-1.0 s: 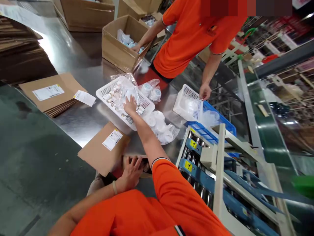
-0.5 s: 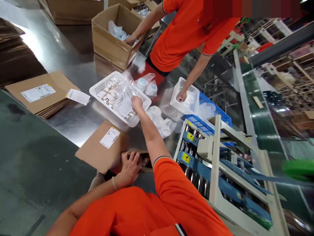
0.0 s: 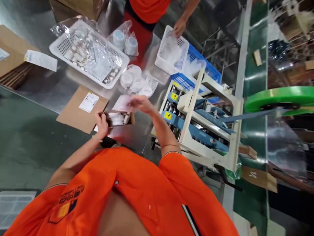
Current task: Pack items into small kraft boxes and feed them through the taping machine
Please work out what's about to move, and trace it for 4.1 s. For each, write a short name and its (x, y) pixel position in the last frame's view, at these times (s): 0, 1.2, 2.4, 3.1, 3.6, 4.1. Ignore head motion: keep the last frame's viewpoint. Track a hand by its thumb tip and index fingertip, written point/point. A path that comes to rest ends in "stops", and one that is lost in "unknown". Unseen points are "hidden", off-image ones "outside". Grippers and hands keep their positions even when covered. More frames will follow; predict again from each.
small kraft box: (119, 119) (135, 144) (145, 123) (180, 119) (191, 118) (197, 118)
left hand: (104, 112)/(103, 112) (117, 118)/(111, 113) (126, 127)/(119, 112) (142, 122)/(134, 108) (144, 122)/(137, 107) (144, 121)/(138, 107)

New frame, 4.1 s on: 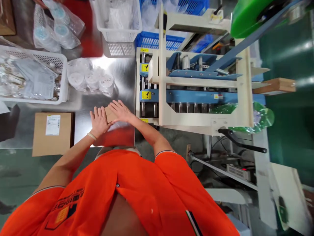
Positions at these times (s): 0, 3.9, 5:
small kraft box: (110, 114) (275, 92) (275, 92)
small kraft box: (53, 134) (113, 113) (93, 121)
left hand: (115, 119)/(103, 108) (102, 123)/(103, 123) (92, 128)/(81, 115)
right hand: (111, 122)/(108, 108) (112, 127)/(112, 130) (107, 86)/(108, 83)

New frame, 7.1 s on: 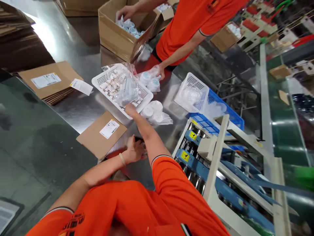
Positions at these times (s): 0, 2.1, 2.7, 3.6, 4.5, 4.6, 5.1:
small kraft box: (139, 147) (145, 148) (140, 145) (141, 151) (145, 152) (143, 150) (141, 147)
small wrapped white and metal fitting: (130, 105) (149, 147) hidden hidden hidden hidden hidden
left hand: (145, 155)/(144, 150) (144, 156)/(138, 152) (144, 156)/(139, 152) (133, 141)/(131, 135) (140, 147)/(133, 145) (143, 151)/(137, 148) (143, 148)/(140, 134)

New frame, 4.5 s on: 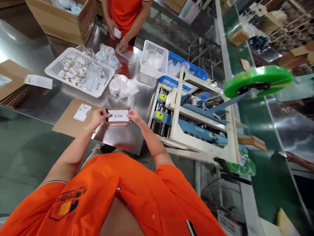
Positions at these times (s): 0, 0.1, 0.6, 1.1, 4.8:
small kraft box: (118, 119) (117, 119) (117, 118) (120, 118) (252, 139)
small kraft box: (75, 118) (75, 118) (75, 118) (75, 118) (122, 119)
left hand: (112, 115)/(106, 116) (116, 118)/(111, 118) (117, 117)/(111, 106) (121, 125)/(114, 111) (123, 115)/(113, 107)
right hand: (127, 114)/(127, 113) (122, 119)/(122, 118) (122, 128)/(118, 110) (120, 128)/(121, 111) (120, 129)/(126, 114)

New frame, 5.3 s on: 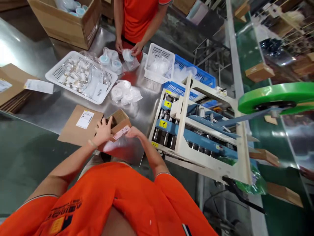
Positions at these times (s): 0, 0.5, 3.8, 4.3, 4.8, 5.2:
small kraft box: (119, 125) (127, 129) (123, 128) (120, 128) (123, 128) (123, 129)
flat plastic packet with white label: (98, 88) (98, 88) (131, 112) (120, 128) (125, 128) (125, 129)
bagged round white part: (132, 105) (127, 102) (120, 129) hidden hidden hidden
left hand: (115, 133)/(111, 117) (117, 136)/(123, 123) (111, 122)/(110, 123) (111, 122)/(107, 121) (122, 128)/(120, 126) (126, 134)/(124, 130)
right hand: (124, 124)/(125, 125) (125, 97)/(128, 97) (131, 107)/(132, 110) (120, 127)/(125, 126) (129, 129)/(131, 127) (129, 131)/(130, 130)

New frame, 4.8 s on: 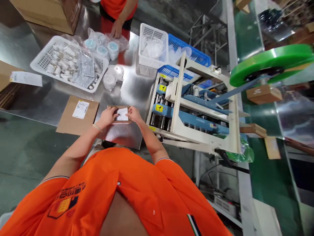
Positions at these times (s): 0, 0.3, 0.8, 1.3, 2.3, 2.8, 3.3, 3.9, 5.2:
small kraft box: (120, 115) (120, 116) (120, 117) (120, 117) (163, 95) hidden hidden hidden hidden
small kraft box: (78, 115) (78, 115) (78, 115) (78, 115) (78, 115) (92, 117) (104, 118) (119, 120) (128, 116)
left hand: (119, 115)/(117, 113) (123, 120)/(121, 117) (121, 116)/(116, 108) (119, 124)/(113, 109) (165, 104)/(163, 90) unknown
right hand: (126, 115)/(128, 113) (126, 117)/(127, 115) (122, 122)/(122, 106) (121, 126)/(123, 111) (138, 144)/(139, 136) (113, 126)/(113, 126) (114, 122)/(116, 115) (138, 119)/(134, 114) (131, 120)/(139, 112)

